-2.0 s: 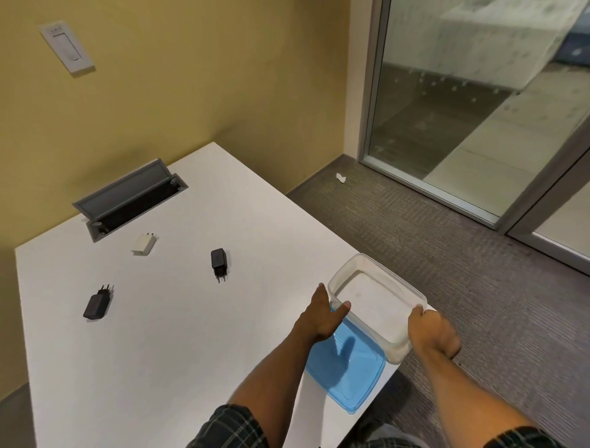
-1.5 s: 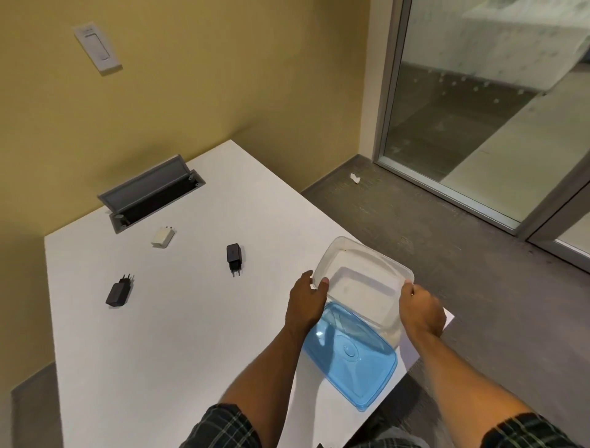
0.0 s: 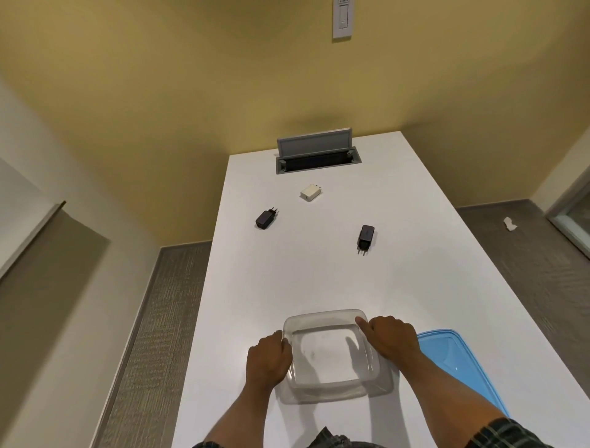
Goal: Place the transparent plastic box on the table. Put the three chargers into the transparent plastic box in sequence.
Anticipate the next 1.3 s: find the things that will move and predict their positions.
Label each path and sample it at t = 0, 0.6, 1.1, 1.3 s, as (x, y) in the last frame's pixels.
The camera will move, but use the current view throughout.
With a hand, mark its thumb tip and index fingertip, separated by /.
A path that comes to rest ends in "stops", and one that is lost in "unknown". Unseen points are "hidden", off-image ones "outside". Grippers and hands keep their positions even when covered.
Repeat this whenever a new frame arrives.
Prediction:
left hand: (283, 340)/(282, 341) (294, 283)/(281, 267) (304, 275)/(291, 254) (306, 276)/(296, 256)
right hand: (361, 318)/(377, 340) (366, 269)/(375, 284) (378, 253)/(373, 238) (373, 246)/(363, 230)

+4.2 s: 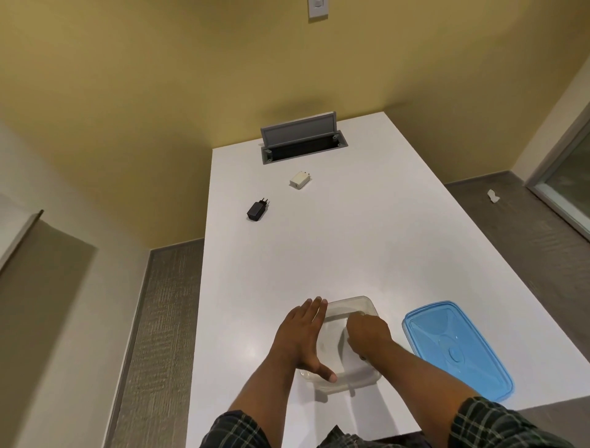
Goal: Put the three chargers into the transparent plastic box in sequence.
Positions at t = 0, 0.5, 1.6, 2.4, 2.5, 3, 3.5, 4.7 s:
black charger: (356, 331) (364, 344) stops
black charger: (257, 210) (257, 210) (257, 210) (255, 210) (255, 210) (259, 218) (274, 237) (318, 333)
left hand: (338, 376)/(324, 298) (337, 367)/(322, 297) (253, 275)/(236, 259) (250, 271)/(237, 258) (251, 271)/(237, 258) (252, 273)/(238, 259) (259, 284)/(251, 265) (311, 381)/(298, 302)
right hand: (355, 332)/(356, 326) (350, 323)/(360, 327) (272, 249)/(276, 242) (248, 220)/(252, 204) (246, 220)/(250, 206) (264, 226)/(259, 220) (275, 245)/(279, 239) (326, 355)/(329, 341)

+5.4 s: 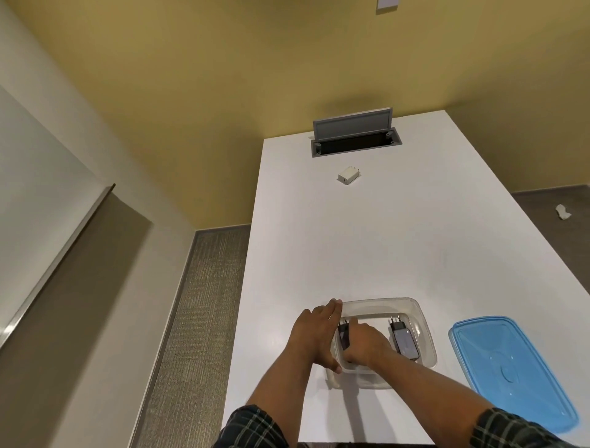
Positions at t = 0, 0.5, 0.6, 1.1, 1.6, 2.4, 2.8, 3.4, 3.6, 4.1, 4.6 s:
white charger: (348, 175) (348, 175) (348, 175) (348, 175) (348, 175) (348, 171) (346, 187) (374, 232) (384, 255) (378, 310) hidden
left hand: (339, 370)/(338, 298) (346, 320)/(330, 274) (342, 302)/(327, 265) (340, 258)/(326, 235) (332, 235)/(319, 220) (337, 236)/(324, 217) (338, 235)/(324, 217) (349, 270)/(342, 254) (365, 292)/(349, 271) (369, 364)/(355, 290) (361, 366)/(354, 289)
right hand: (351, 356)/(354, 331) (343, 322)/(363, 324) (344, 306)/(365, 313) (355, 233)/(361, 238) (352, 203)/(355, 183) (333, 180)/(342, 173) (344, 195)/(343, 193) (376, 254)/(367, 241) (384, 277)/(375, 262) (385, 334)/(374, 324) (376, 346)/(371, 338)

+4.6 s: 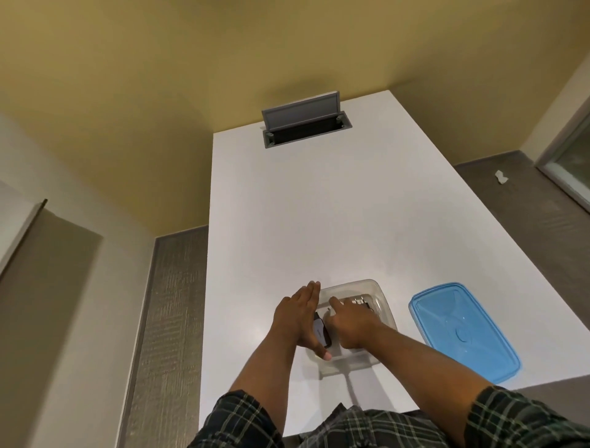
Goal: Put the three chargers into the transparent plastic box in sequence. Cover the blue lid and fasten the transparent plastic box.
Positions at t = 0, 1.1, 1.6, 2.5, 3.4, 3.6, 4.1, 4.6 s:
blue plastic lid: (463, 333) (463, 333) (463, 333) (454, 302) (348, 270) (345, 292) (347, 311) (347, 317)
left hand: (330, 353)/(316, 279) (356, 314)/(339, 267) (408, 321)/(415, 291) (442, 291)/(425, 277) (305, 278)/(305, 256) (299, 302)/(302, 277) (310, 313)/(304, 292) (320, 324)/(305, 296)
right hand: (342, 330)/(337, 324) (364, 315)/(356, 302) (461, 305)/(471, 282) (498, 292)/(492, 289) (396, 265)/(405, 243) (382, 286)/(382, 269) (381, 303)/(382, 284) (380, 321)/(380, 285)

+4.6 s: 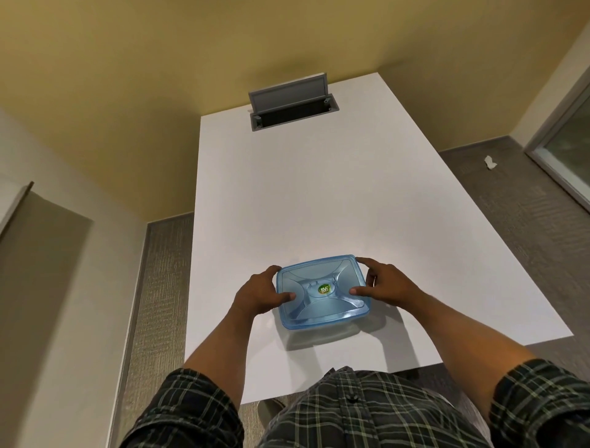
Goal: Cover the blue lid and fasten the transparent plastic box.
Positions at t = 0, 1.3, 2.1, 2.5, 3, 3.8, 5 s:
left hand: (295, 296)/(282, 272) (285, 271)/(279, 281) (281, 274)/(273, 277) (283, 272)/(275, 277) (289, 272)/(283, 273) (293, 330)/(280, 273) (301, 298)/(276, 237)
right hand: (352, 292)/(354, 260) (342, 278)/(350, 251) (341, 265)/(349, 254) (342, 258)/(350, 264) (342, 257)/(347, 257) (359, 317)/(342, 249) (345, 307)/(342, 238)

